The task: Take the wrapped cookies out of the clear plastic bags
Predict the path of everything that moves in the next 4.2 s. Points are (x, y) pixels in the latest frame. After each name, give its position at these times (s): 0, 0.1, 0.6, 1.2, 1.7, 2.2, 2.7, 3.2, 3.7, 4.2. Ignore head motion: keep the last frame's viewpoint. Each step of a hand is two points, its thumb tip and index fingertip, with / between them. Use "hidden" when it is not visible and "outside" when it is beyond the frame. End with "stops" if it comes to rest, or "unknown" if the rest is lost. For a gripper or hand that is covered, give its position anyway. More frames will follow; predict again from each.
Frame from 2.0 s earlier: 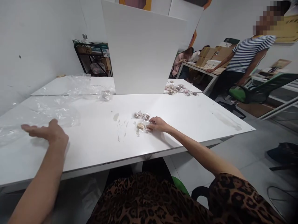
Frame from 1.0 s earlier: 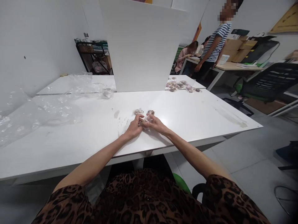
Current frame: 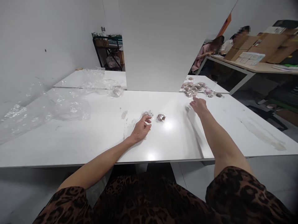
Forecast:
wrapped dark brown cookie: (161, 117) (161, 117) (158, 119) (138, 119) (157, 117) hidden hidden hidden hidden hidden
wrapped light brown cookie: (148, 114) (148, 114) (148, 114) (146, 117) (161, 121) hidden hidden hidden hidden hidden
clear plastic bag: (117, 91) (117, 91) (117, 91) (117, 91) (117, 91) (117, 91) (117, 91) (116, 91) (138, 108) (148, 113)
left hand: (150, 125)/(151, 119) (149, 125)/(151, 119) (144, 118)/(143, 113) (142, 120)/(147, 115) (144, 119)/(147, 113) (143, 118)/(147, 114) (135, 111)/(137, 106) (118, 94)/(118, 92) (131, 102)/(131, 107) (143, 109)/(140, 109)
right hand: (190, 95)/(195, 98) (183, 102)/(188, 104) (156, 120)/(160, 115) (143, 120)/(149, 115) (158, 118)/(162, 116) unknown

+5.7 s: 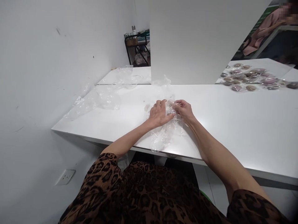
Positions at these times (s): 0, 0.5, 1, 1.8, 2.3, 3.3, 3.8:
clear plastic bag: (166, 118) (163, 119) (162, 118) (161, 119) (160, 121) (162, 123) (162, 123)
left hand: (173, 113)/(167, 102) (157, 98)/(157, 100) (151, 90)/(153, 93) (143, 81)/(148, 83) (139, 88)/(142, 91) (167, 120)/(169, 119) (168, 122)/(167, 118)
right hand: (170, 103)/(175, 103) (176, 96)/(175, 100) (180, 104)/(183, 100) (177, 107)/(180, 103) (170, 108)/(176, 111) (173, 111)/(175, 107) (170, 110)/(173, 109)

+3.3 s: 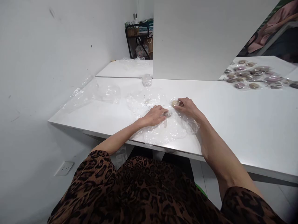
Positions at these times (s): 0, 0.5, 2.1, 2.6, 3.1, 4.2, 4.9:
clear plastic bag: (163, 118) (163, 118) (168, 70) (142, 77) (115, 83) hidden hidden
wrapped tan cookie: (175, 103) (172, 105) (161, 102) (161, 102) (161, 102) (161, 102) (166, 98)
wrapped grey cookie: (167, 114) (168, 113) (175, 130) (177, 131) (199, 91) stops
left hand: (168, 116)/(170, 114) (169, 118)/(168, 113) outside/(150, 23) unknown
right hand: (174, 107)/(176, 103) (171, 106)/(174, 105) (190, 95)/(192, 95) (178, 130)/(172, 121) (159, 111)/(165, 91) (159, 106)/(159, 99) (161, 107)/(160, 104)

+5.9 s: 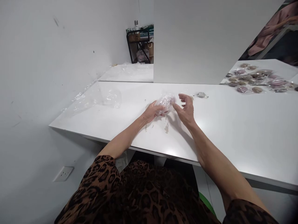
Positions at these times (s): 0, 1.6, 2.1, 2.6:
clear plastic bag: (166, 103) (162, 105) (172, 98) (160, 119)
left hand: (167, 108)/(165, 103) (146, 94)/(153, 95) (150, 95)/(150, 94) unknown
right hand: (171, 103)/(176, 97) (174, 102)/(177, 97) (186, 97)/(184, 96) (178, 119)/(171, 118)

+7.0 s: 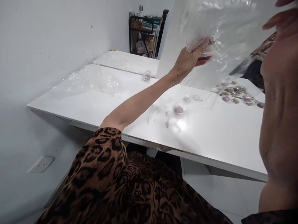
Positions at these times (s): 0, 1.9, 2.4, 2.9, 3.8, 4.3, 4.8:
wrapped tan cookie: (187, 100) (187, 100) (187, 100) (187, 100) (185, 106) (214, 114) hidden
wrapped grey cookie: (197, 98) (197, 98) (197, 98) (196, 97) (188, 104) (219, 115) hidden
left hand: (205, 40)/(213, 38) (171, 103)/(172, 102) (178, 108)/(180, 108) stops

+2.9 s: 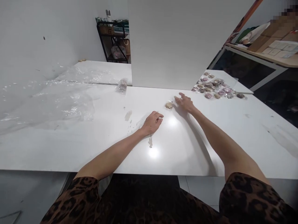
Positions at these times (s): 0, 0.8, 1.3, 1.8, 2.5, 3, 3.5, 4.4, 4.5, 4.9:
wrapped tan cookie: (169, 105) (168, 113) (200, 118) hidden hidden hidden hidden hidden hidden hidden
wrapped grey cookie: (178, 101) (171, 112) (205, 118) hidden hidden hidden hidden hidden hidden hidden
clear plastic bag: (122, 86) (122, 86) (122, 86) (122, 86) (122, 88) (129, 87) (154, 117) (152, 116) (152, 115) (156, 116)
left hand: (161, 119)/(164, 118) (160, 118)/(164, 117) (160, 119)/(164, 119) (161, 119)/(164, 119) (125, 95)/(119, 89) (130, 92)/(127, 88) (156, 114)/(156, 114) (146, 107)/(159, 113) (146, 108)/(159, 113) (141, 106)/(153, 115)
right hand: (175, 97)/(178, 97) (170, 118)/(167, 112) (206, 115)/(207, 111) unknown

